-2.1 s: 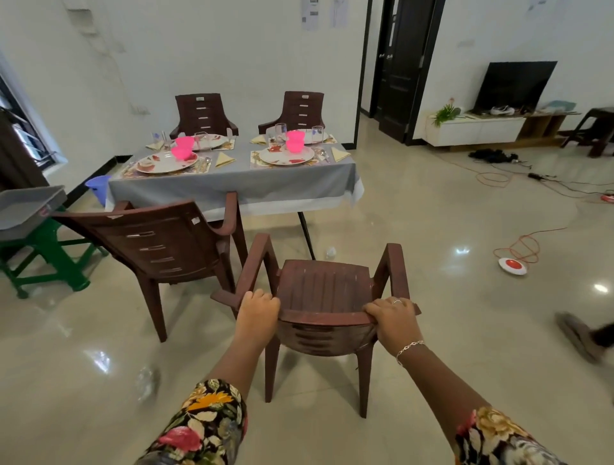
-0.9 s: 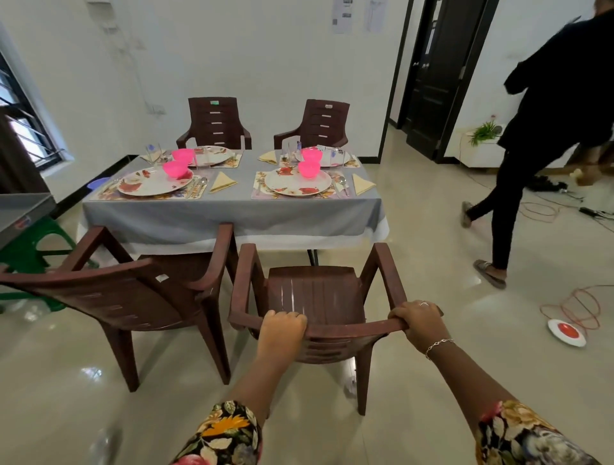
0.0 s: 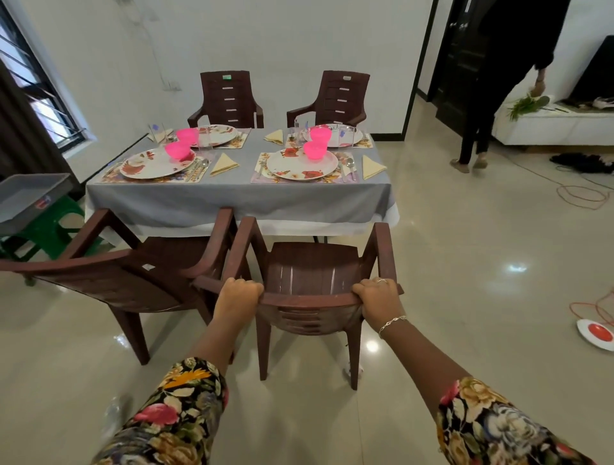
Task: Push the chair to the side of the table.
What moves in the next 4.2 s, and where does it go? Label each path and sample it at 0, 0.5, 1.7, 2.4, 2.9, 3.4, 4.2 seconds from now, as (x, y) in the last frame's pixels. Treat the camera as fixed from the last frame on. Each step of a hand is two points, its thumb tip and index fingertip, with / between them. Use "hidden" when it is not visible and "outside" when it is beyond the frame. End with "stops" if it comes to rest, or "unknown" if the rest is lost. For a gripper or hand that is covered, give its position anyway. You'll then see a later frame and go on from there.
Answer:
brown plastic armchair: (310, 288) (304, 293) (296, 271) (292, 262) (316, 262) (285, 299) (285, 299)
left hand: (247, 303)/(252, 305) (247, 299)/(251, 299) (264, 273)/(268, 275) (261, 292)/(265, 282) (270, 282)/(270, 276) (442, 287)/(433, 260) (436, 194)/(430, 175)
right hand: (371, 313)/(358, 307) (362, 313)/(349, 306) (373, 297)/(361, 287) (365, 262)/(358, 259) (368, 274)/(358, 266) (471, 292)/(461, 262) (458, 198)/(452, 176)

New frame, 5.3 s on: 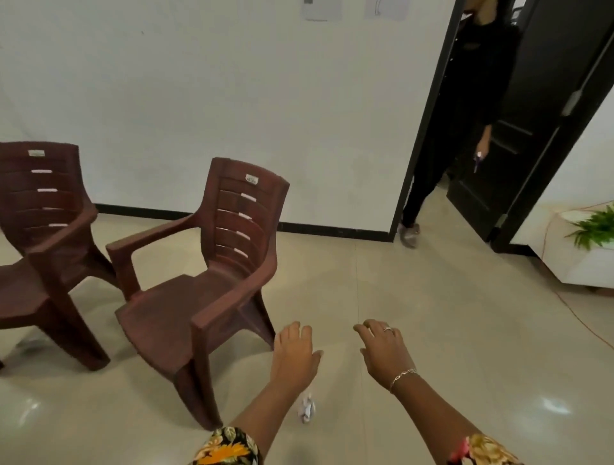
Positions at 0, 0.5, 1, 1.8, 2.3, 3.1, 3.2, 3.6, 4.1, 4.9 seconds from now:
brown plastic armchair: (206, 288) (206, 288) (206, 288) (232, 250) (218, 262) (184, 274) (176, 279) (144, 291) (113, 294) (97, 292)
left hand: (323, 376)/(309, 346) (357, 249)/(347, 235) (320, 162)/(311, 157) (246, 155)/(234, 156) (262, 179)/(254, 183) (224, 188)/(220, 193) (214, 191)/(210, 196) (175, 198)/(171, 204) (148, 204)/(144, 208) (133, 214)/(133, 221)
right hand: (366, 381)/(357, 347) (380, 250)/(370, 233) (337, 194)/(329, 183) (239, 158)/(231, 157) (242, 177)/(241, 175) (194, 188)/(196, 186) (183, 190)/(186, 188) (146, 200)/(146, 198) (105, 204)/(108, 202) (87, 211)/(88, 210)

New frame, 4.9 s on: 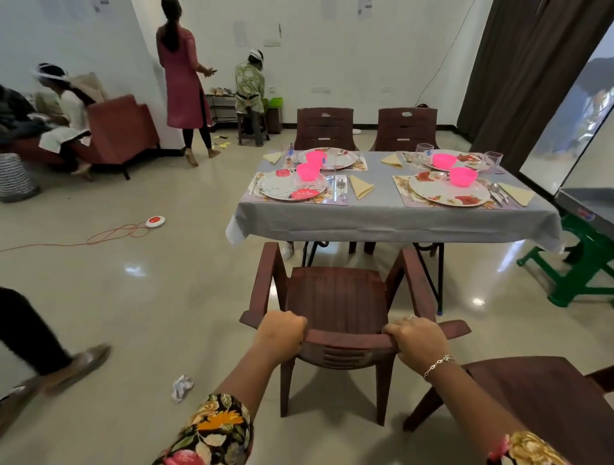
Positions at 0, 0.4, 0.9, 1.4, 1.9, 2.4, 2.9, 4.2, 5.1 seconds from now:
brown plastic armchair: (338, 321) (339, 309) (337, 299) (337, 295) (336, 293) (335, 298) stops
brown plastic armchair: (537, 403) (537, 403) (537, 403) (537, 403) (537, 403) (537, 403) (537, 403) outside outside
left hand: (298, 329)/(297, 325) (303, 312)/(301, 310) (303, 295)/(302, 293) (300, 287)/(301, 286) (302, 288)/(303, 285) (345, 372)/(336, 329) outside outside outside
right hand: (410, 370)/(394, 353) (408, 351)/(394, 334) (402, 326)/(388, 313) (396, 318)/(384, 305) (396, 316)/(384, 300) (416, 426)/(403, 371) outside unknown

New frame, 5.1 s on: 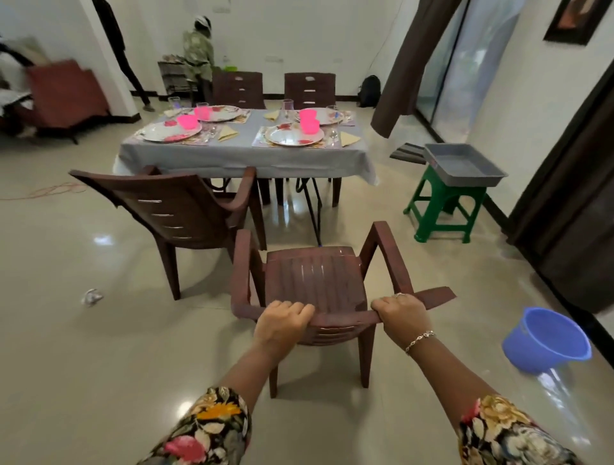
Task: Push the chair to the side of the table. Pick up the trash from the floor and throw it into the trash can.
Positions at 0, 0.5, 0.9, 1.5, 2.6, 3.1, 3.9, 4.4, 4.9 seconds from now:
brown plastic armchair: (317, 297) (323, 264) (322, 243) (323, 223) (322, 218) (317, 219) stops
left hand: (304, 315)/(302, 321) (302, 261)/(302, 265) (304, 223)/(305, 229) (306, 208)/(308, 204) (306, 186)/(308, 184) (331, 236)/(330, 207) (452, 218)/(443, 195) (425, 179)/(412, 159) (396, 159)/(385, 151)
right hand: (388, 311)/(382, 321) (377, 267)/(370, 266) (368, 236)/(364, 232) (363, 208)/(359, 202) (362, 205)/(353, 193) (388, 248)/(376, 219) (506, 234)/(493, 213) (468, 182)/(453, 169) (438, 160)/(421, 149)

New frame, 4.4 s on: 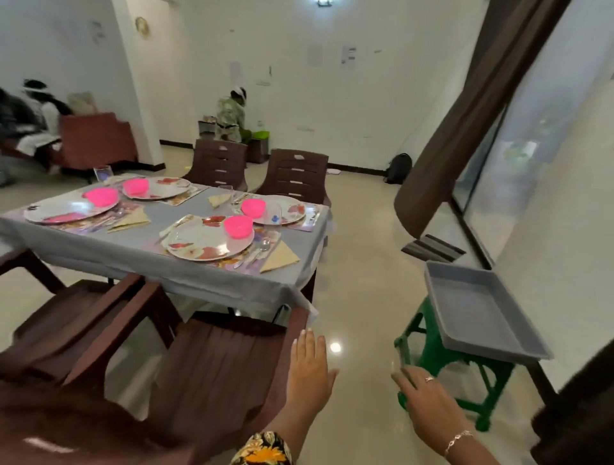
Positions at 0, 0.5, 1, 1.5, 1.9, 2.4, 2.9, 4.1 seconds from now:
left hand: (341, 403)/(323, 350) (331, 315)/(315, 296) (354, 266)/(332, 262) (307, 239)/(313, 241) (308, 253)/(315, 253) (306, 257)/(313, 255) (307, 258)/(314, 252) (316, 248)/(315, 248)
right hand: (430, 446)/(402, 399) (405, 332)/(379, 303) (362, 256)/(363, 255) (324, 227)/(320, 227) (318, 229)/(324, 232) (317, 232)/(321, 230) (316, 234)/(323, 230) (321, 232)/(322, 231)

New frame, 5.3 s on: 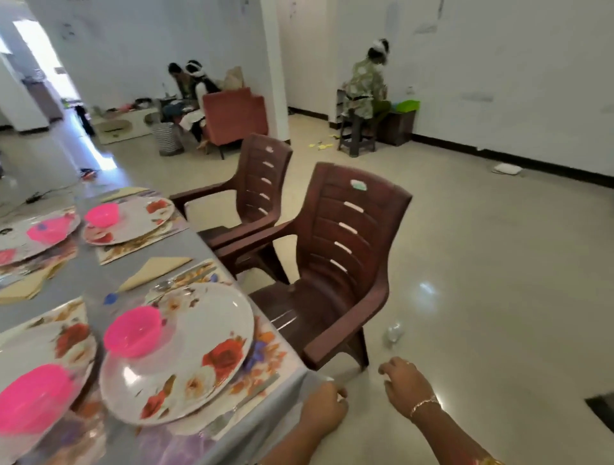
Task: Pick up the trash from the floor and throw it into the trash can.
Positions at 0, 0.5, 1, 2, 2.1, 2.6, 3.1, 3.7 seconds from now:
crumpled clear plastic wrapper: (393, 334) (393, 334) (393, 334) (393, 334) (393, 334) (393, 334) (388, 281) (331, 232)
left hand: (342, 397)/(348, 393) (398, 302)/(401, 305) (441, 261)/(442, 263) (399, 256)/(393, 258) (397, 271)/(390, 272) (407, 329)/(389, 327) (396, 273)/(383, 279) (333, 220)/(327, 233)
right hand: (390, 395)/(381, 382) (447, 302)/(442, 296) (487, 253)/(480, 248) (435, 237)/(424, 234) (428, 247)/(417, 245) (408, 281)/(400, 282) (407, 245)/(398, 245) (354, 208)/(342, 208)

